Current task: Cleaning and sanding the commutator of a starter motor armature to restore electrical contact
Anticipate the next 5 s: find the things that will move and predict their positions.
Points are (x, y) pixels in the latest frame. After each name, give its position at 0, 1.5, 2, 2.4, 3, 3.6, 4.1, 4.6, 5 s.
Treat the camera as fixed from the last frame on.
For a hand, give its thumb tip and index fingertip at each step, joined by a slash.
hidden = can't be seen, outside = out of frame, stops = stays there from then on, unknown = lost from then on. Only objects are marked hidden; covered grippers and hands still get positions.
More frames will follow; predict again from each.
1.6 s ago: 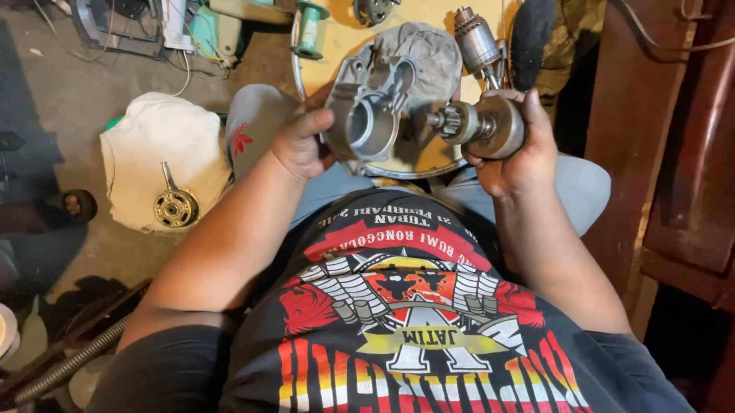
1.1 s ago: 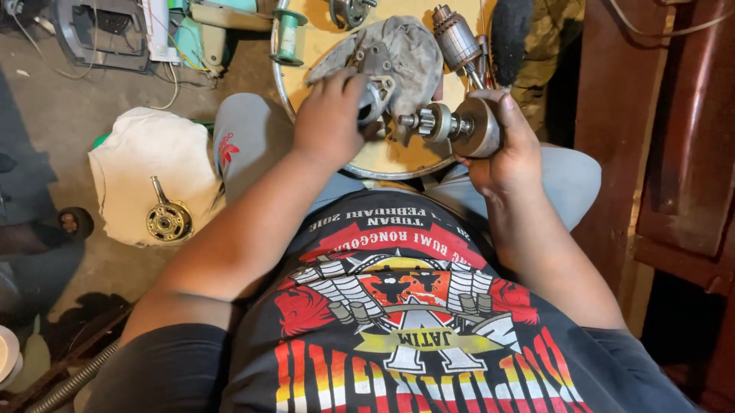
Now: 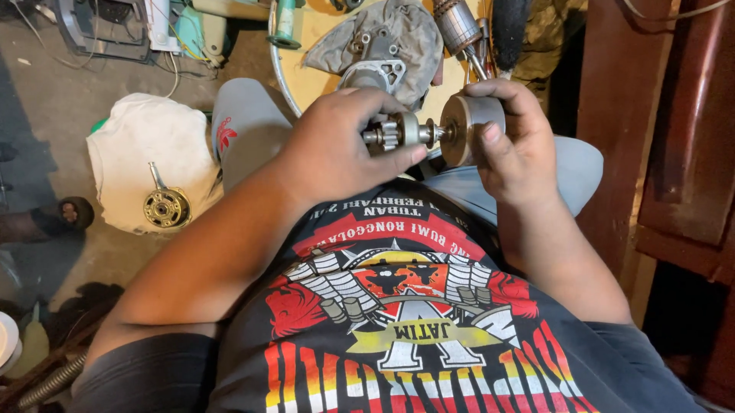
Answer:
silver starter motor housing: (373, 71) (355, 72) (311, 74) (308, 77) (320, 63) (311, 61) stops
pinion gear shaft with metal drum: (450, 131) (457, 131) (441, 135) (440, 132) (436, 136) (414, 128) (378, 107) (374, 102) (379, 106)
left hand: (421, 150)/(405, 109) (334, 60)/(322, 45) (281, 77)/(283, 41) (280, 73)/(266, 48) (308, 77)/(301, 56) (387, 150)/(383, 93) (380, 137)/(365, 90) (386, 128)/(363, 74) (389, 130)/(373, 77)
right hand: (488, 126)/(475, 84) (485, 111)/(485, 119) (464, 115)/(464, 120) (463, 112)/(462, 119) (458, 115)/(461, 124) (434, 112)/(436, 91) (424, 65)/(438, 39) (425, 45)/(429, 37) (427, 110)/(418, 98)

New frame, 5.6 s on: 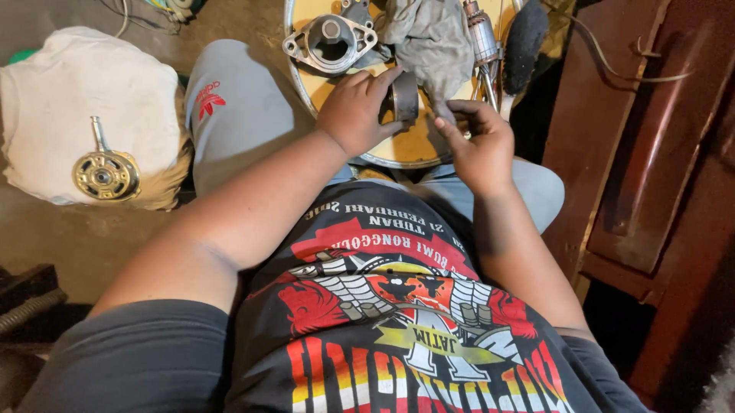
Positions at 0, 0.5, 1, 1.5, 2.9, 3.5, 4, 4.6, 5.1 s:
small piece of brown sandpaper: (443, 112) (409, 90) (432, 93) (407, 90) (444, 110) (444, 103) (444, 89) (412, 107) (376, 128)
left hand: (401, 131)/(398, 66) (410, 121)/(395, 63) (405, 123)/(395, 66) (383, 123)/(400, 75) (399, 134)/(407, 81) (407, 131)/(396, 77) (407, 132)/(399, 76) (408, 132)/(388, 87) (389, 118)/(396, 72)
right hand: (439, 121)/(450, 106) (416, 104)/(424, 85) (441, 100)/(446, 85) (411, 100)/(420, 100) (451, 118)/(455, 113) (454, 116)/(443, 94) (431, 94)/(457, 74) (433, 105)/(445, 97) (370, 145)/(383, 123)

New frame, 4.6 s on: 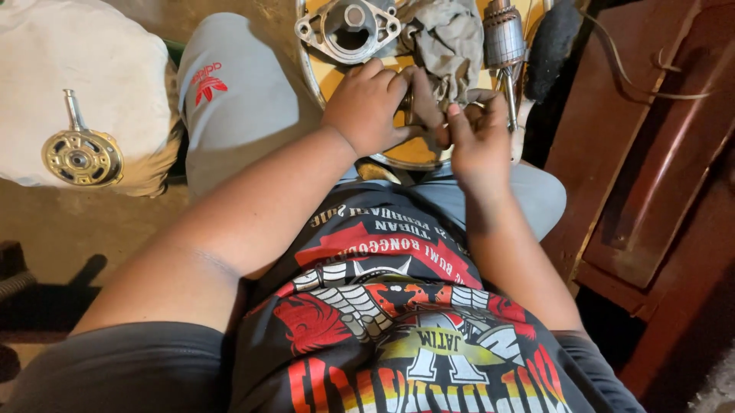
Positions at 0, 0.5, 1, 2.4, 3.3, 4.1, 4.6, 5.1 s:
pinion gear shaft with metal drum: (418, 101) (421, 96) (411, 113) (431, 116) (439, 115) (437, 118) (436, 121) (440, 116)
small piece of brown sandpaper: (430, 109) (393, 131) (417, 106) (461, 106) (466, 96) (473, 90) (474, 94) (471, 96)
left hand: (421, 133)/(403, 82) (402, 117)/(414, 67) (407, 140)/(427, 76) (423, 140)/(441, 99) (445, 129)/(440, 97) (441, 132)/(450, 87) (430, 119)/(434, 101) (431, 122)/(436, 98)
right hand: (452, 108)/(467, 101) (385, 149)/(401, 126) (419, 126)/(421, 117) (458, 122)/(465, 101) (463, 106)/(458, 116) (467, 97)/(455, 115) (452, 114)/(458, 120) (483, 105)/(476, 105)

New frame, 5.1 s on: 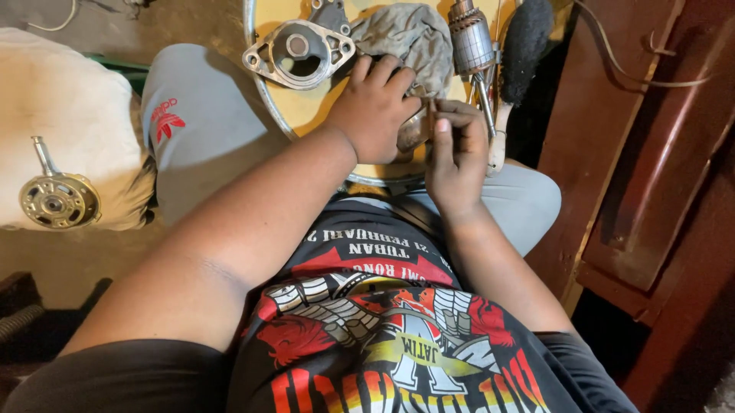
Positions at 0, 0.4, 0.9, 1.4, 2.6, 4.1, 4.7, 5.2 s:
left hand: (402, 135)/(405, 110) (403, 142)/(409, 106) (413, 131)/(410, 103) (401, 125)/(398, 116) (401, 122)/(391, 112) (408, 155)/(409, 104) (411, 114)/(407, 109) (396, 120)/(403, 110)
right hand: (445, 121)/(440, 120) (431, 124)/(432, 117) (427, 123)/(426, 121) (425, 119)/(428, 128) (413, 124)/(426, 104) (443, 103)/(446, 113) (420, 121)/(424, 149) (438, 118)/(437, 130)

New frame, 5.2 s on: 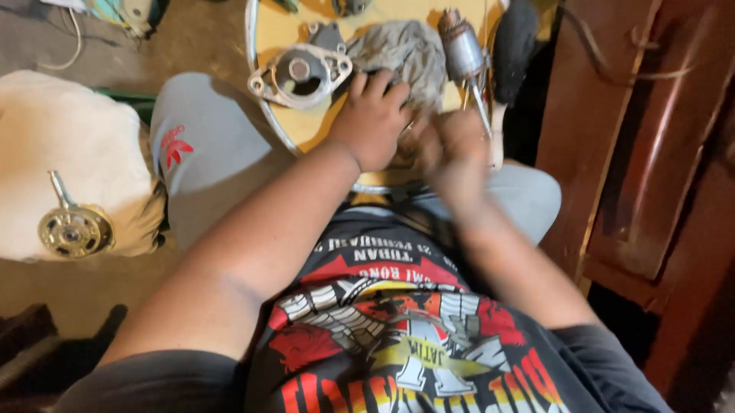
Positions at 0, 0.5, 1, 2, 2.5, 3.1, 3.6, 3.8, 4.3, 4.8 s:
pinion gear shaft with metal drum: (408, 138) (406, 136) (402, 136) (399, 136) (395, 139) (412, 132) (399, 147) (398, 142) (391, 148) (391, 147)
small piece of brown sandpaper: (423, 126) (420, 126) (417, 127) (418, 125) (411, 130) (451, 148) (430, 152) (414, 136) (418, 143) (424, 133)
left hand: (393, 131)/(399, 121) (407, 118)/(403, 116) (406, 135)/(403, 120) (405, 138)/(402, 115) (408, 126)/(401, 118) (413, 158)/(404, 112) (414, 179)/(382, 134) (403, 169)/(388, 126) (402, 155)/(386, 131) (402, 164)/(388, 122)
right hand: (433, 126)/(433, 137) (416, 131)/(435, 155) (405, 140)/(416, 157) (409, 148)/(412, 137) (392, 157)/(394, 150) (477, 149)/(475, 159) (435, 157)/(434, 153) (416, 139)/(420, 135) (418, 150)/(421, 157) (426, 150)/(433, 167)

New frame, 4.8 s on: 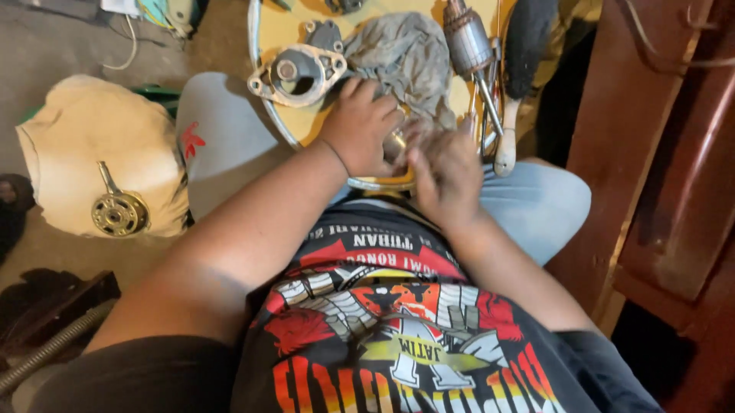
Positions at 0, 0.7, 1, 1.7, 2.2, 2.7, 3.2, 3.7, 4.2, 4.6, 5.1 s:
small piece of brown sandpaper: (415, 134) (411, 136) (412, 135) (421, 122) (404, 141) (412, 135) (406, 135) (415, 131) (413, 133) (427, 125) (422, 121)
right hand: (415, 152)/(425, 169) (412, 152)/(418, 156) (407, 154)/(417, 163) (409, 133)/(419, 109) (424, 150)/(423, 149) (400, 142)/(413, 118) (412, 135)/(408, 135) (413, 137)/(433, 152) (418, 131)/(440, 155) (420, 122)/(444, 147) (417, 116)/(438, 139)

